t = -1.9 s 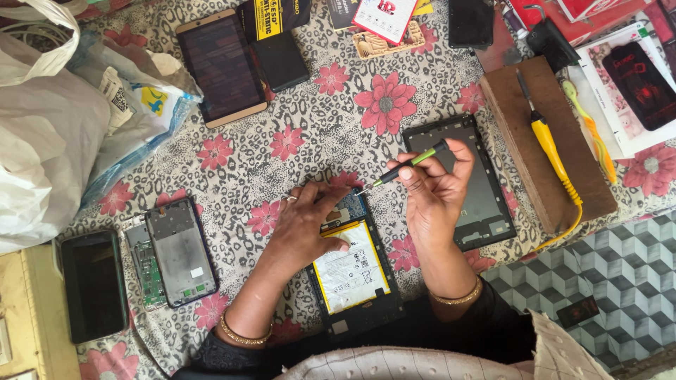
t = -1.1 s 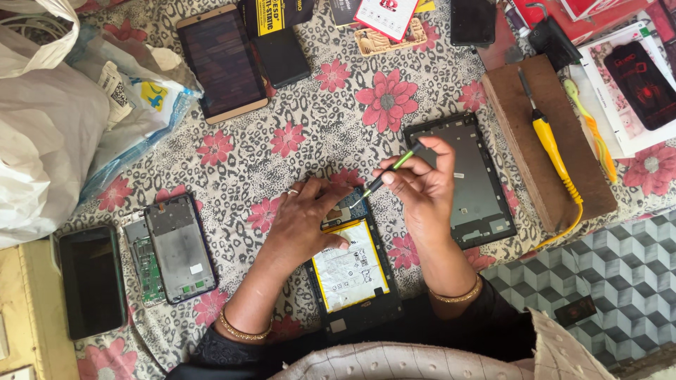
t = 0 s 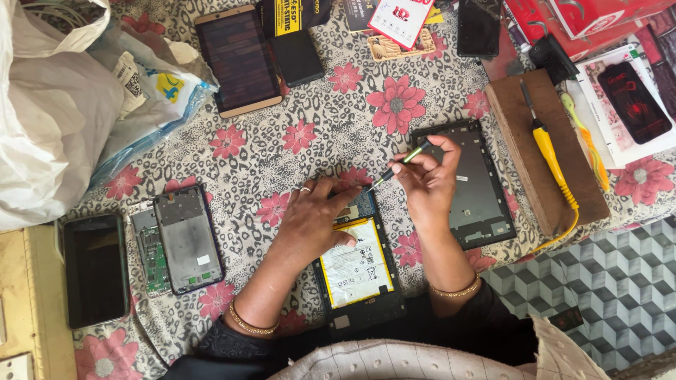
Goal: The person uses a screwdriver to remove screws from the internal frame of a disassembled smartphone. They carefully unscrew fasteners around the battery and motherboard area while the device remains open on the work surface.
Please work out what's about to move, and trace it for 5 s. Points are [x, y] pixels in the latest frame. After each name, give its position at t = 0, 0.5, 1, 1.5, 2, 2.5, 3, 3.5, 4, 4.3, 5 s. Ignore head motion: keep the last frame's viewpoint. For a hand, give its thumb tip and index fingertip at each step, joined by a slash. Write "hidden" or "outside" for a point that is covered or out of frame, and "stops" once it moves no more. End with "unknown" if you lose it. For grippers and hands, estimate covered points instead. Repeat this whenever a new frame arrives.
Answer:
green and black precision screwdriver: [400, 165] [400, 165] [402, 165] [401, 165] [403, 164] [401, 163] [404, 164] [397, 168] [389, 173] [385, 171] [382, 177]

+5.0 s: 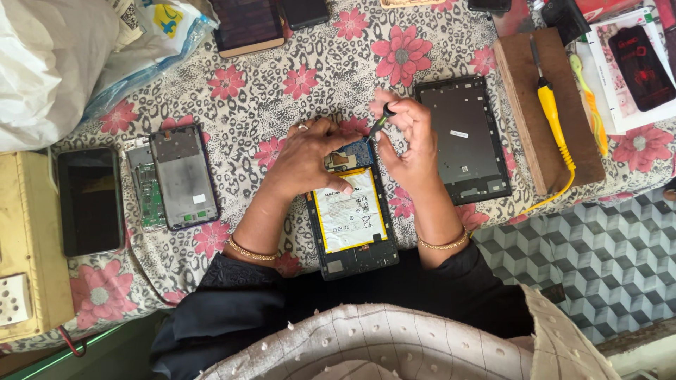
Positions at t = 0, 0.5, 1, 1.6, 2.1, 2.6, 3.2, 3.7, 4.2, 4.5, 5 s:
green and black precision screwdriver: [379, 123] [376, 118] [384, 119] [387, 121] [386, 115] [383, 123] [382, 118] [384, 113] stops
left hand: [344, 199]/[358, 138] [345, 197]/[358, 136] [345, 196]/[358, 137] [345, 193]/[357, 136] [345, 188]/[356, 134] [350, 165]/[351, 139] [335, 149]/[344, 133] [334, 148]/[343, 132] [335, 148]/[343, 132] [334, 148]/[343, 130] [335, 151]/[349, 136]
right hand: [376, 134]/[394, 106] [373, 128]/[392, 100] [374, 125]/[401, 96] [377, 124]/[408, 98] [376, 122]/[404, 95] [374, 129]/[398, 103] [374, 122]/[400, 91] [371, 119]/[397, 89] [370, 116]/[401, 88] [368, 119]/[392, 91] [370, 113]/[399, 77]

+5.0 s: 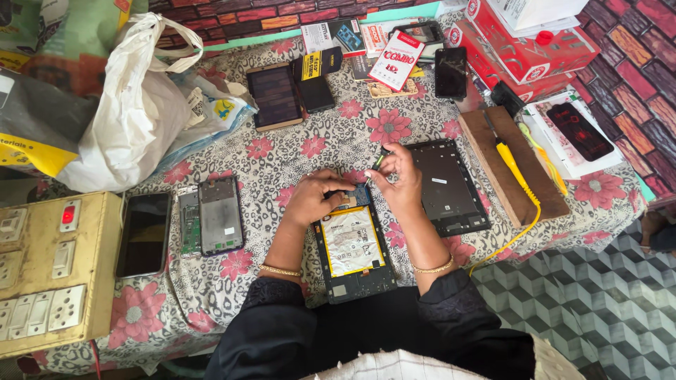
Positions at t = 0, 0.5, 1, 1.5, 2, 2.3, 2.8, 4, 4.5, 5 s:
green and black precision screwdriver: [376, 166] [376, 166] [371, 166] [375, 169] [372, 167] [376, 166] [377, 166] [499, 161] [450, 167] [440, 168]
left hand: [341, 200]/[352, 188] [345, 200]/[352, 188] [342, 186]/[350, 187] [340, 185]/[348, 186] [340, 187]/[347, 183] [340, 187]/[347, 182] [340, 188]/[347, 183] [343, 194]/[348, 183] stops
right hand: [367, 170]/[384, 142] [368, 171]/[387, 144] [369, 173]/[379, 148] [373, 172]/[388, 149] [370, 175]/[384, 151] [369, 171]/[387, 145] [369, 171]/[387, 144] [499, 160]/[545, 151] [447, 167]/[471, 149] [434, 172]/[451, 153]

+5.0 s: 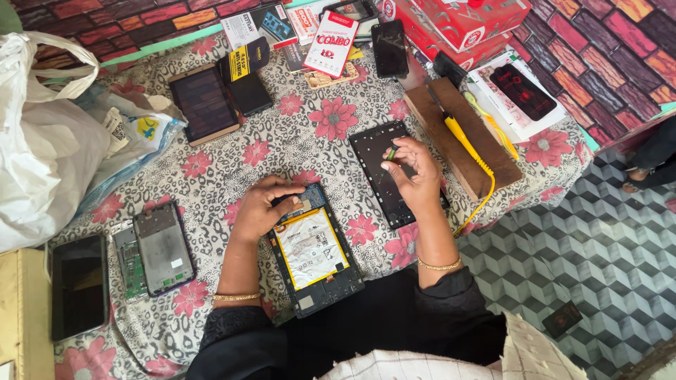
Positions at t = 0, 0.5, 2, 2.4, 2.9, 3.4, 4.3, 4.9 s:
green and black precision screwdriver: [390, 157] [388, 159] [338, 180] [338, 180] [337, 181] [337, 181] [339, 177] [324, 179]
left hand: [297, 202]/[301, 187] [296, 202]/[301, 188] [303, 209]/[305, 192] [305, 209]/[305, 192] [307, 210]/[305, 191] [302, 203]/[304, 192] [268, 187]/[275, 175] [274, 195]/[278, 181]
right hand: [385, 162]/[397, 141] [384, 163]/[396, 142] [339, 176]/[358, 152] [340, 175]/[358, 152] [340, 177]/[359, 153] [336, 178]/[357, 154] [339, 174]/[362, 151] [320, 178]/[333, 151]

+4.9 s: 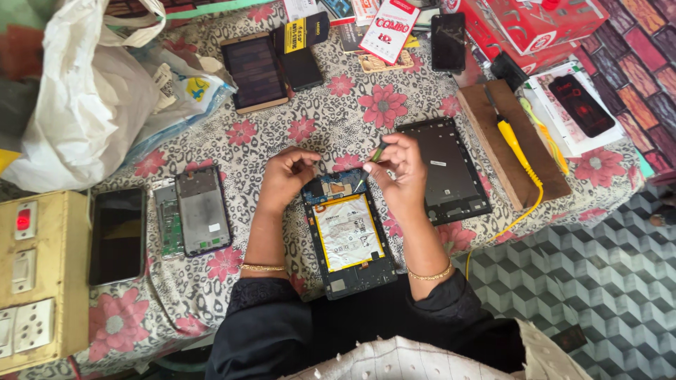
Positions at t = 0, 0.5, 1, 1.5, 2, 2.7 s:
left hand: [312, 173]/[319, 159] [313, 174]/[316, 163] [296, 158]/[300, 151] [300, 171]/[299, 153] [314, 187]/[313, 159] [311, 187]/[313, 159]

